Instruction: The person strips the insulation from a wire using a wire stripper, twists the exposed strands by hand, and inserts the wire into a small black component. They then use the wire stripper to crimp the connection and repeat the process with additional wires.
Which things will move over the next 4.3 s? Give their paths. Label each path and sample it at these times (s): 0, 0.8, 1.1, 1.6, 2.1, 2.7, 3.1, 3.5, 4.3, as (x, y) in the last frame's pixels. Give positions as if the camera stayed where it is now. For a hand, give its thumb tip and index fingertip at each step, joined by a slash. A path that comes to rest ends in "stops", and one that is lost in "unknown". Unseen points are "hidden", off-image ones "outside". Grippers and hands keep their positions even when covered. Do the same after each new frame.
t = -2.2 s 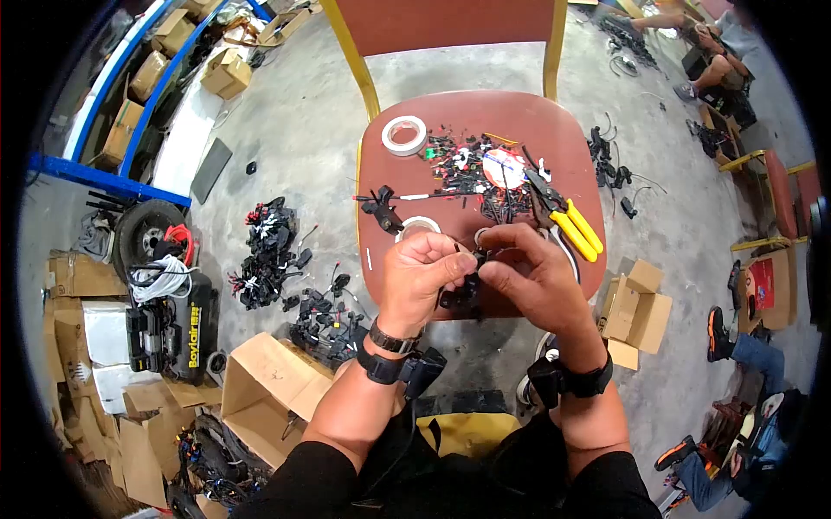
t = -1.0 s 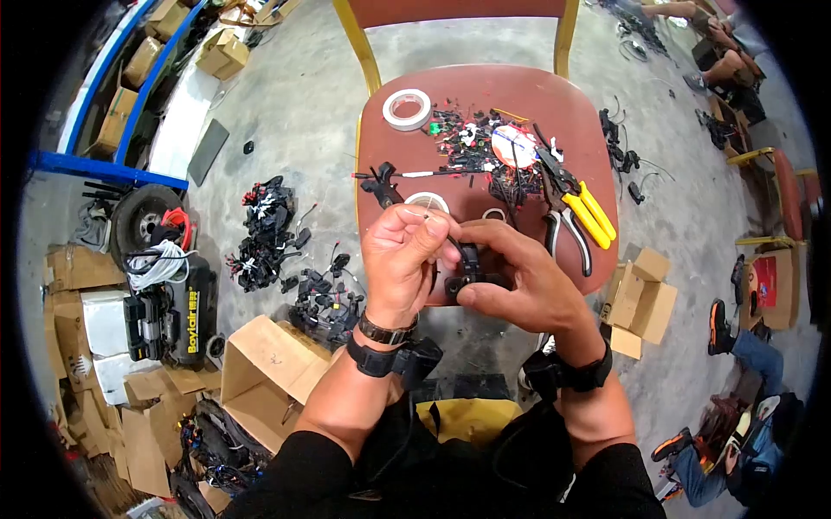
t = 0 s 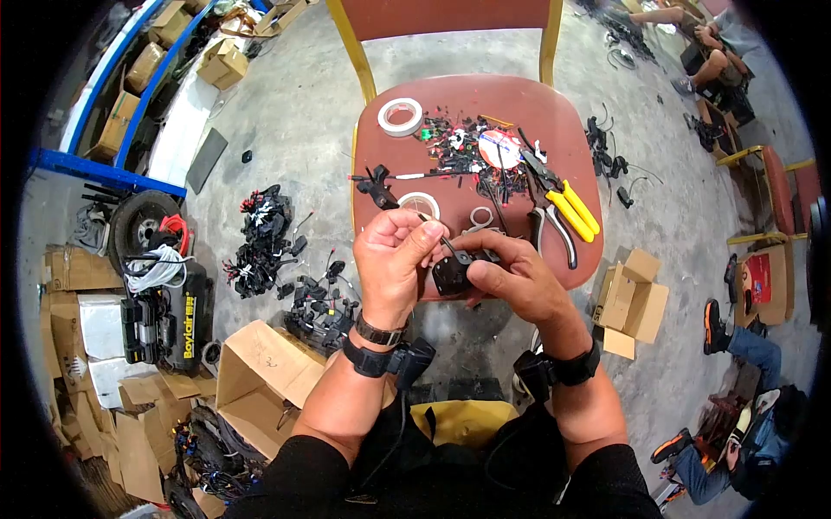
black plastic switch housing: (454, 274) (456, 273) (469, 274) (468, 252) (483, 204) (474, 192) (462, 193) stops
short black wire: (441, 237) (436, 237) (441, 242) (437, 220) (457, 186) (440, 215) (428, 237) (416, 259) (423, 272)
left hand: (432, 223)/(427, 225) (429, 225)/(425, 222) (439, 226)/(434, 222) (435, 212)/(431, 208) (462, 190)/(457, 183) (455, 179)/(454, 167) (435, 208)/(435, 197) (392, 249)/(404, 237) (407, 254)/(416, 245)
right hand: (468, 269)/(451, 253) (508, 222)/(508, 201) (502, 214)/(501, 192) (512, 193)/(508, 182) (528, 199)/(526, 187) (531, 205)/(527, 190) (521, 219)/(516, 204) (441, 283)/(436, 268) (535, 236)/(540, 225)

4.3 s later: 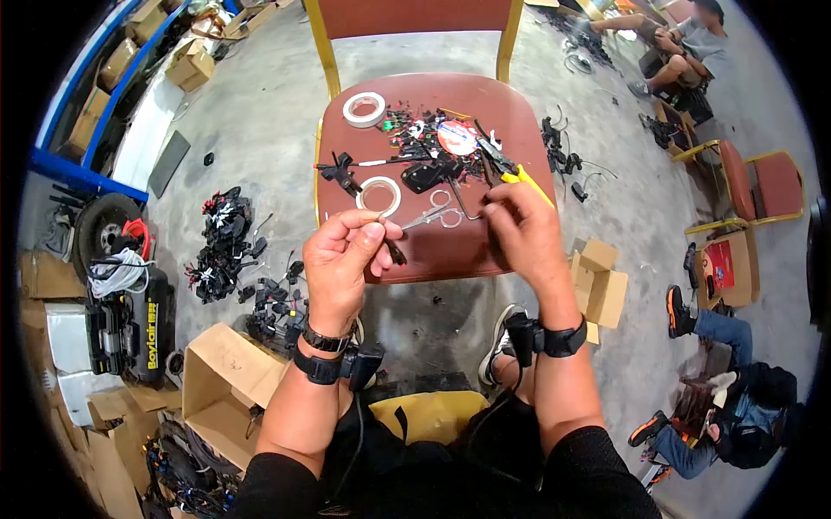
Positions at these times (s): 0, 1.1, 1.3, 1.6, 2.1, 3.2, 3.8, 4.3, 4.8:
short black wire: (388, 241) (404, 256) (409, 258) (387, 245) (380, 249) (385, 257) hidden hidden hidden
yellow-handled wire stripper: (512, 174) (547, 160) (535, 172) (441, 222) (423, 237) (418, 242) (413, 237) stops
left hand: (373, 224)/(381, 216) (400, 237)/(403, 236) (398, 235)/(403, 232) (372, 227)/(380, 224) (374, 227)/(378, 219) (388, 232)/(392, 225) (387, 234)/(387, 222) stops
right hand: (493, 211)/(497, 200) (578, 171)/(561, 168) (547, 188)/(524, 178) (431, 243)/(419, 230) (424, 251)/(408, 242) (426, 265)/(413, 234) (437, 254)/(423, 212) (440, 241)/(425, 207) (437, 245)/(420, 211)

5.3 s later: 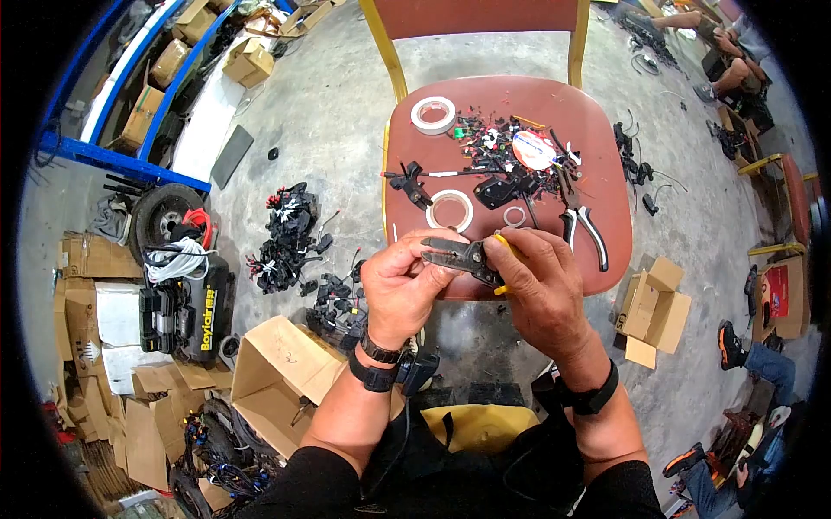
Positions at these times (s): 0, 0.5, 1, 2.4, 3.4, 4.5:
short black wire: hidden hidden hidden (456, 253) (447, 251) (459, 222)
yellow-handled wire stripper: (480, 261) (480, 261) (480, 260) (490, 260) (482, 251) (495, 228)
left hand: (457, 263)/(456, 248) (458, 265)/(457, 248) (456, 260)/(453, 248) (468, 260)/(462, 252) (476, 251)/(452, 258) (483, 220)/(459, 231)
right hand: (510, 274)/(493, 239) (509, 275)/(492, 240) (502, 282)/(490, 241) (501, 282)/(493, 244) (492, 276)/(490, 248) (502, 251)/(501, 222)

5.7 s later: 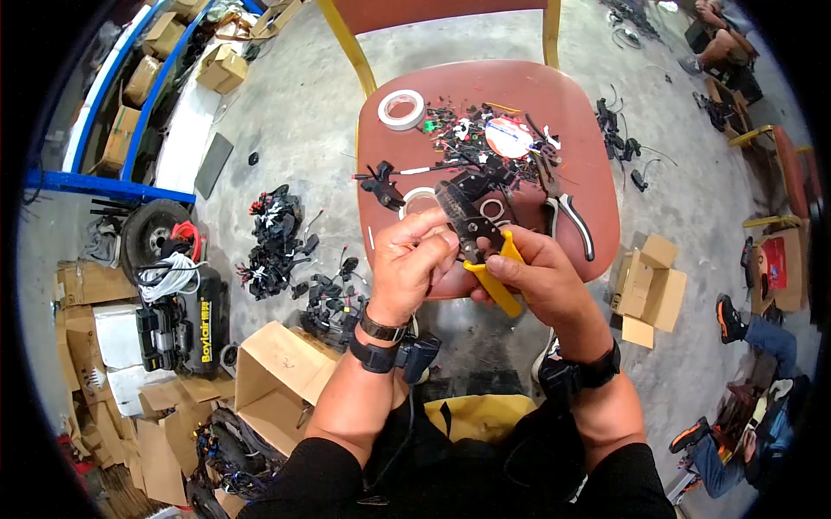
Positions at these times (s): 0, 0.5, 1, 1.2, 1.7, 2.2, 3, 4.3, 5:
short black wire: hidden hidden (478, 246) (482, 235) (472, 235) (450, 260) (463, 246) hidden hidden
yellow-handled wire stripper: (482, 244) (488, 260) (544, 211) (558, 200) (565, 200) (492, 246) (491, 246) (484, 255) (480, 249)
left hand: (450, 236)/(459, 211) (456, 230)/(463, 213) (472, 226)/(467, 219) (474, 230)/(467, 223) (463, 239)/(473, 218) (449, 241)/(452, 229) (460, 247)/(459, 239) (462, 256)/(459, 251) (455, 250)/(451, 241)
right hand: (491, 259)/(476, 249) (501, 272)/(479, 264) (556, 227)/(532, 210) (567, 215)/(543, 201) (553, 221)/(542, 194) (493, 271)/(479, 256) (491, 275)/(480, 256) (496, 278)/(487, 250) (501, 265)/(489, 229)

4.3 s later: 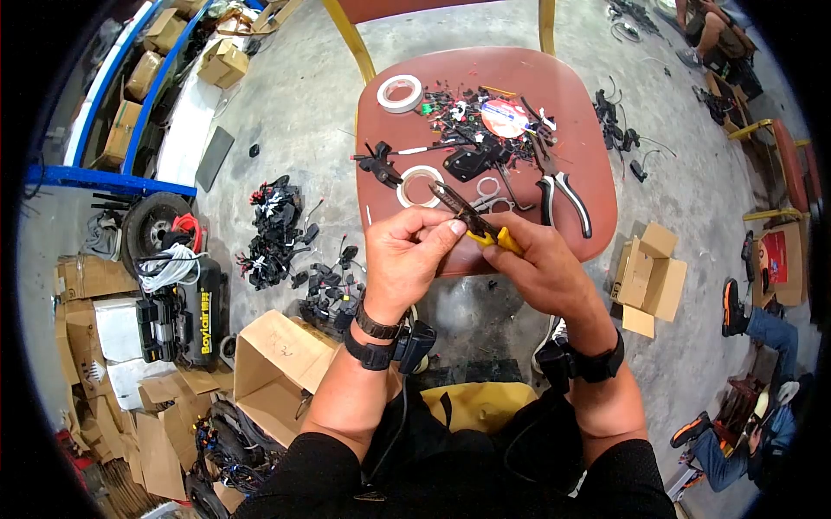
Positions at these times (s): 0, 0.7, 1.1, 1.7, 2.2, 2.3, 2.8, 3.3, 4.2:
yellow-handled wire stripper: (480, 227) (476, 220) (472, 210) (470, 201) (471, 200) (471, 201) (479, 208) (476, 211) (475, 220)
left hand: (458, 228)/(455, 223) (451, 222)/(447, 212) (453, 212)/(449, 198) (456, 206)/(446, 188) (458, 206)/(448, 187) (458, 204)/(448, 186) (450, 206)/(445, 192) (460, 213)/(453, 204) (469, 223)/(440, 225)
right hand: (493, 250)/(483, 223) (498, 237)/(484, 199) (500, 218)/(485, 180) (495, 208)/(481, 171) (494, 212)/(482, 173) (494, 212)/(482, 173) (501, 215)/(484, 182) (492, 229)/(483, 195) (479, 244)/(477, 222)

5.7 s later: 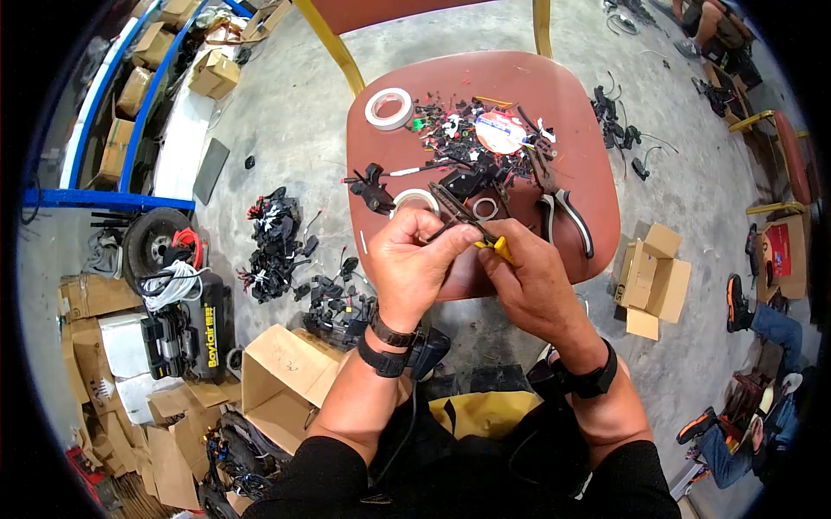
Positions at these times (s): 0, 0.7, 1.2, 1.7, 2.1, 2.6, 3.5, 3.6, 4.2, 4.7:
short black wire: (438, 234) (434, 228) (441, 240) (465, 238) (440, 244) (452, 251) (474, 264) (473, 268) (477, 277) (475, 284)
yellow-handled wire stripper: (478, 230) (489, 217) (526, 202) (521, 208) (591, 171) (576, 166) (582, 178) stops
left hand: (470, 230)/(442, 242) (479, 218)/(450, 234) (476, 234)/(467, 229) (469, 245)/(458, 245) (454, 241)/(457, 229) (457, 233)/(465, 219) (470, 273)/(476, 260) (472, 276)/(477, 263) (473, 281)/(478, 273) (459, 285)/(467, 278)
right hand: (489, 256)/(486, 230) (494, 242)/(493, 217) (522, 216)/(514, 205) (521, 222)/(510, 202) (596, 189)/(583, 164) (580, 182)/(595, 148) (490, 262)/(488, 223) (490, 265)/(487, 227) (495, 272)/(489, 236) (494, 288)/(484, 260)

